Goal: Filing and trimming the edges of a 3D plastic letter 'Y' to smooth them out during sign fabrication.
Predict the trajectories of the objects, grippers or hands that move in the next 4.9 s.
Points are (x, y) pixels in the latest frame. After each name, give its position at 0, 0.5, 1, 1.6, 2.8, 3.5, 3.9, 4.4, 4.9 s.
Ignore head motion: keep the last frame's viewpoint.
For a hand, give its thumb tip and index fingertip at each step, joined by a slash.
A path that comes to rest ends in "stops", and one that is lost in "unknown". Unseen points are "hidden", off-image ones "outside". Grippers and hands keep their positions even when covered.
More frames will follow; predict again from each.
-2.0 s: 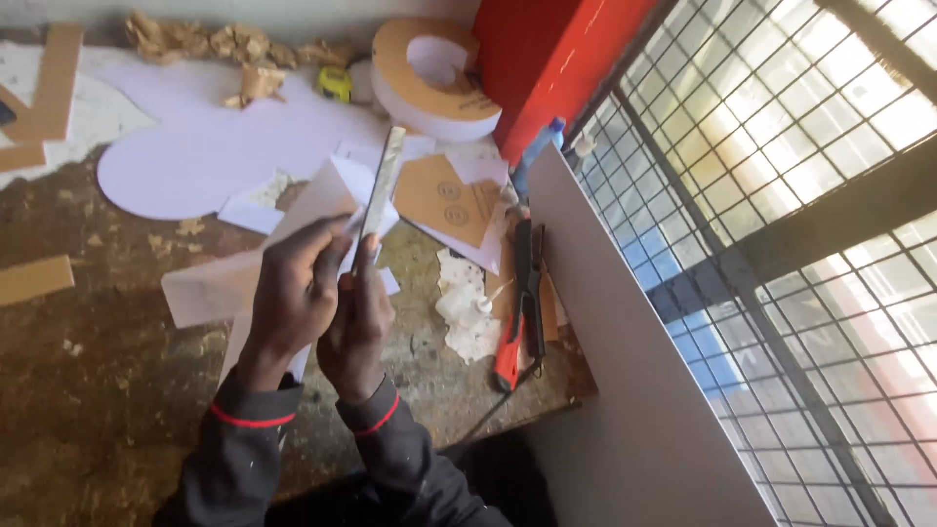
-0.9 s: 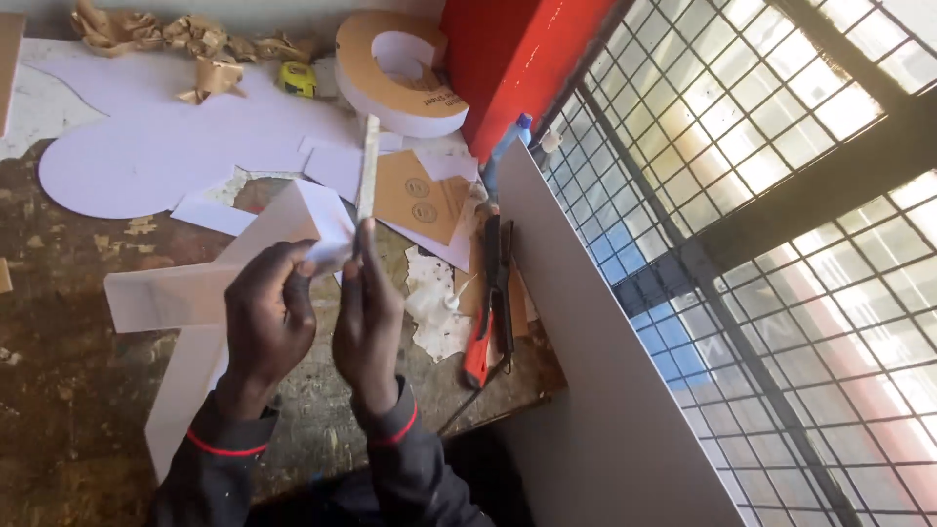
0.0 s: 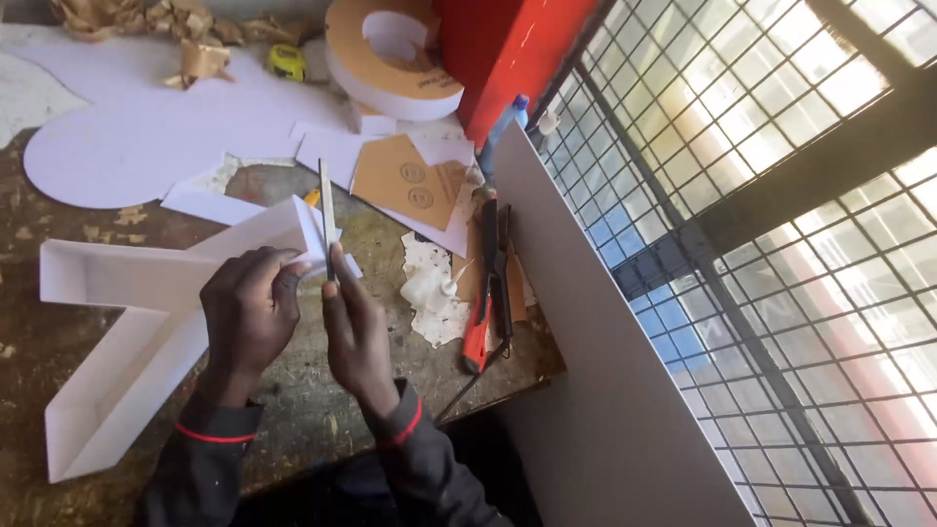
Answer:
white 3D plastic letter Y: (187, 290) (168, 313) (154, 311) (132, 302) (140, 314) (129, 302) (131, 310) (125, 310) (123, 303)
flat metal file: (329, 234) (318, 273) (304, 296) (297, 278) (301, 266) (289, 290) (287, 259) (283, 266) (286, 305)
left hand: (289, 267)/(298, 270) (292, 281)/(303, 291) (297, 286)/(293, 294) (271, 288)/(284, 295) (293, 297)/(288, 299) (264, 290)/(279, 294) (262, 292)/(279, 298) (264, 292)/(272, 297) (263, 284)/(270, 288)
right hand: (329, 307)/(333, 264) (321, 333)/(324, 287) (309, 352)/(311, 308) (297, 340)/(306, 294) (305, 376)/(306, 336) (292, 346)/(298, 299) (290, 327)/(294, 286) (284, 330)/(288, 286) (286, 363)/(291, 318)

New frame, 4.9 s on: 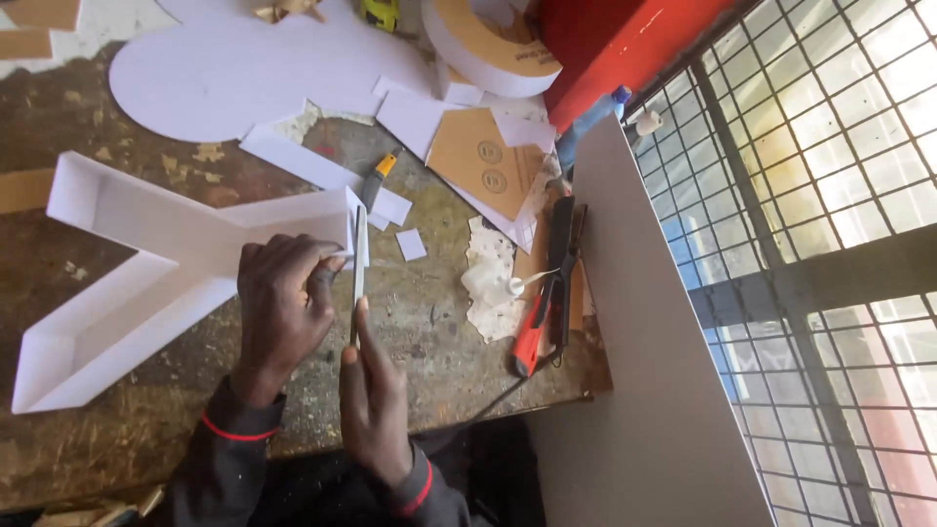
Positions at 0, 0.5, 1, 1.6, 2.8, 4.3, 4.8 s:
white 3D plastic letter Y: (202, 256) (202, 258) (177, 237) (175, 236) (224, 245) (229, 251) (220, 243)
flat metal file: (360, 283) (362, 230) (349, 178) (346, 173) (380, 191) (364, 405) (433, 323)
left hand: (340, 255)/(345, 260) (322, 232)/(331, 243) (289, 218)/(298, 223) (283, 214)/(291, 218) (349, 234)/(353, 244) (308, 297)/(314, 304) (290, 297)/(293, 298)
right hand: (355, 344)/(363, 296) (336, 307)/(362, 257) (311, 271)/(342, 223) (307, 267)/(336, 215) (363, 338)/(363, 282) (367, 375)/(367, 329) (417, 362)/(414, 313)

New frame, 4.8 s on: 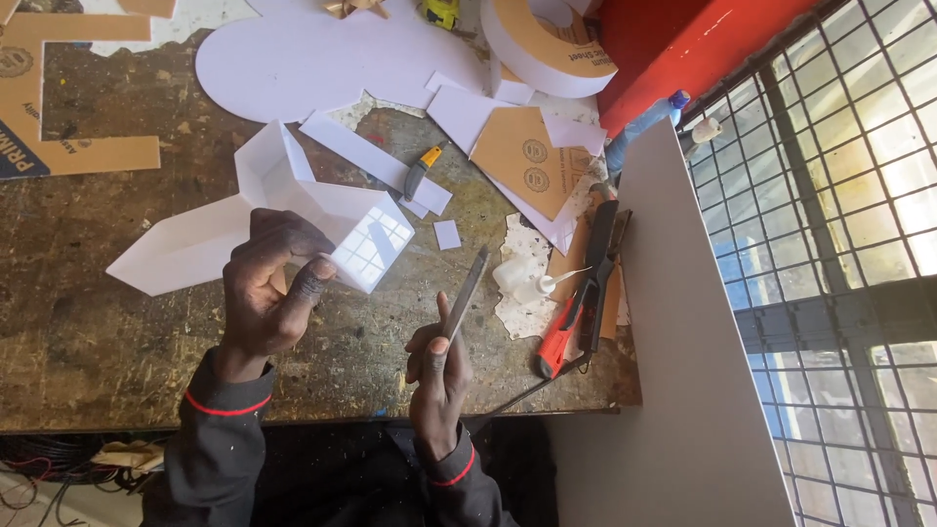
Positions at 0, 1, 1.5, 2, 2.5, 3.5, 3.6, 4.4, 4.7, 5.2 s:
white 3D plastic letter Y: (271, 205) (270, 200) (277, 200) (306, 216) (331, 213) (322, 204) (317, 202) (308, 212) (322, 208) (321, 213)
flat metal file: (460, 307) (409, 315) (387, 316) (439, 304) (456, 264) (458, 222) (442, 253) (438, 259) (444, 275) (448, 264)
left hand: (327, 262)/(330, 264) (294, 258)/(281, 258) (324, 277)/(289, 259) (406, 280)/(392, 266) (450, 254)/(432, 239) (443, 242)/(421, 231) (441, 239)/(420, 228) (429, 248)/(412, 242) (429, 245)/(425, 254) (445, 257)/(427, 245)
right hand: (440, 342)/(443, 297) (409, 356)/(402, 306) (392, 359)/(381, 310) (425, 348)/(457, 295) (442, 318)/(459, 278) (435, 285)/(451, 247) (426, 298)/(444, 258) (421, 309)/(439, 270) (433, 305)/(447, 262) (438, 294)/(451, 259)

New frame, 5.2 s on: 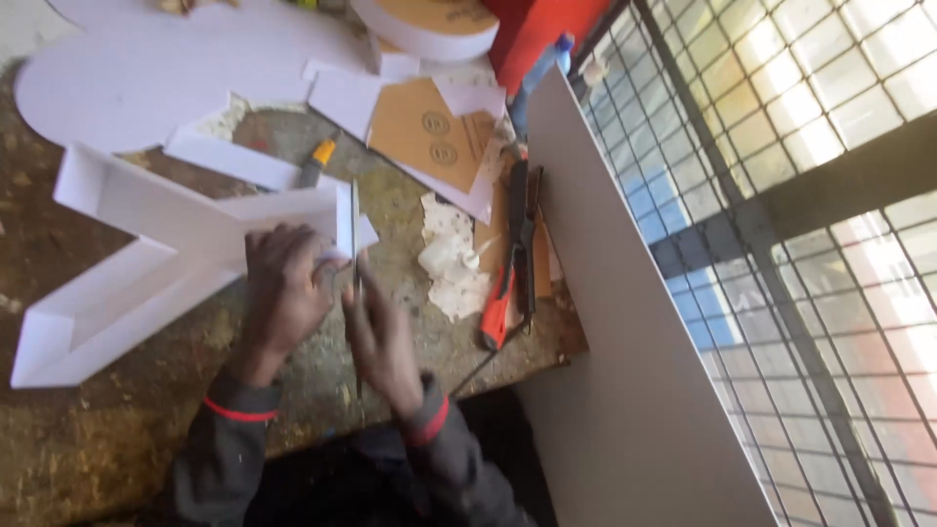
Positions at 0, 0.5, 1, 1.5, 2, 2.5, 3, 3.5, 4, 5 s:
white 3D plastic letter Y: (198, 242) (199, 236) (208, 240) (200, 217) (203, 229) (221, 226) (217, 226) (203, 234) (203, 242) (202, 207)
flat metal file: (356, 263) (356, 240) (335, 248) (331, 242) (346, 230) (371, 191) (358, 199) (349, 249) (349, 240) (333, 194)
left hand: (355, 255)/(332, 248) (343, 253)/(319, 242) (317, 240)/(321, 248) (313, 226)/(326, 236) (336, 223)/(338, 233) (344, 219)/(354, 223) (343, 211)/(353, 226) (342, 244)/(347, 255) (345, 245)/(346, 256) (306, 193)/(321, 173)
right hand: (351, 297)/(360, 257) (341, 296)/(353, 255) (330, 306)/(347, 250) (326, 299)/(342, 244) (340, 289)/(352, 248) (358, 258)/(376, 210) (354, 263)/(368, 216) (351, 306)/(354, 258) (353, 278)/(357, 233) (336, 197)/(369, 162)

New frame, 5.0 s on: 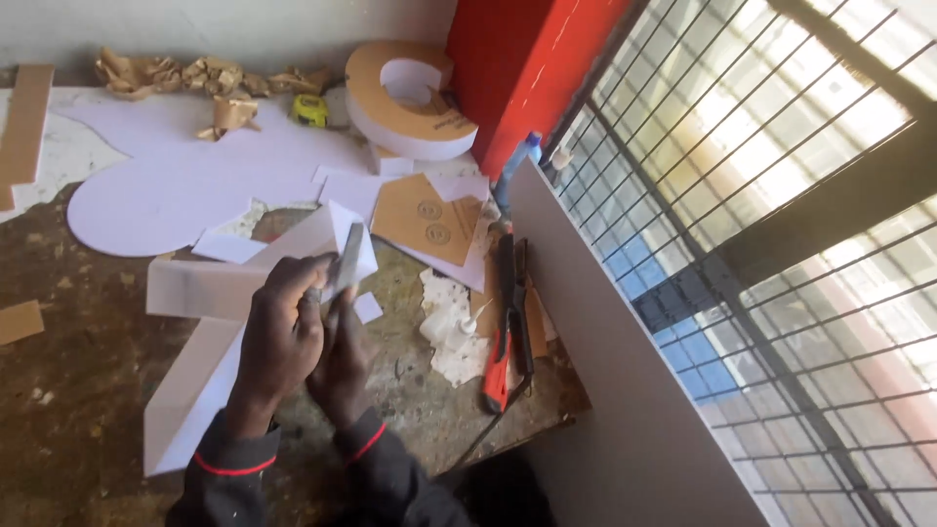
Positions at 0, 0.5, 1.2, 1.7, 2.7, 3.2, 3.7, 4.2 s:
white 3D plastic letter Y: (234, 300) (188, 292) (173, 307) (207, 312) (249, 320) (248, 323) (216, 324) (193, 324)
flat metal file: (343, 281) (291, 256) (319, 231) (350, 237) (369, 314) (393, 276) (348, 280) (330, 286)
left hand: (322, 282)/(334, 264) (258, 256)/(284, 247) (240, 270)/(268, 262) (287, 282)/(310, 274) (363, 309)/(366, 311) (355, 308)/(351, 310) (302, 350)/(282, 362) (201, 352)/(240, 345)
right hand: (345, 284)/(374, 252) (287, 308)/(298, 272) (297, 310)/(319, 265) (329, 321)/(348, 280) (370, 387)/(376, 340) (399, 322)/(403, 284) (332, 351)/(347, 298) (297, 362)/(326, 299)

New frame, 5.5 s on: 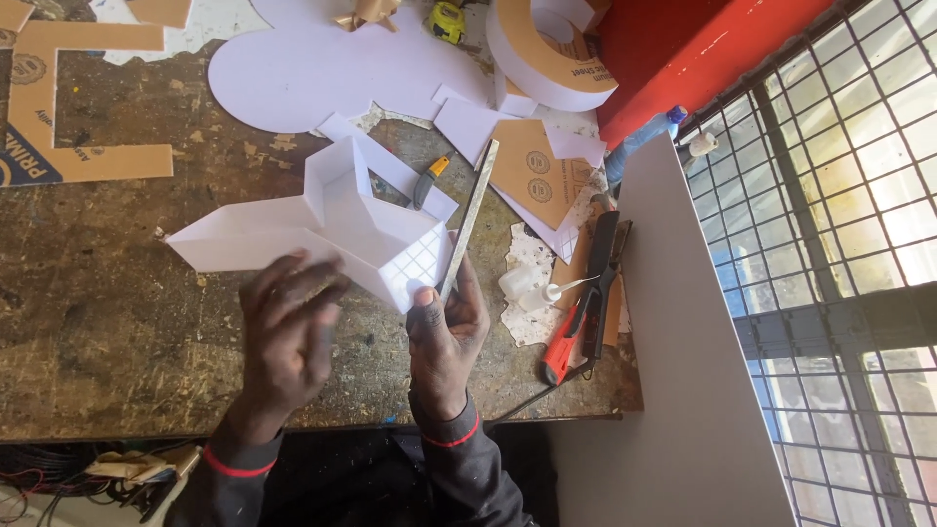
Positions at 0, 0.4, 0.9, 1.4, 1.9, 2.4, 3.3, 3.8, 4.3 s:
white 3D plastic letter Y: (329, 227) (343, 236) (331, 234) (319, 233) (330, 183) (272, 164) (258, 121) (273, 106) (283, 109)
flat metal file: (468, 224) (478, 252) (447, 287) (427, 279) (393, 277) (334, 249) (335, 247) (359, 171) (343, 210)
left hand: (324, 308)/(336, 296) (317, 325)/(309, 284) (420, 282)/(424, 255) (394, 313)/(396, 305) (360, 337)/(362, 325) (317, 309)/(336, 306) (310, 239)/(324, 257) (327, 222)/(351, 227) (329, 227)/(337, 252)
right hand: (421, 288)/(452, 235) (442, 315)/(466, 261) (428, 318)/(435, 292) (396, 326)/(402, 297) (366, 333)/(379, 293) (340, 323)/(363, 258) (363, 321)/(371, 268) (376, 268)/(373, 221) (365, 300)/(359, 252)

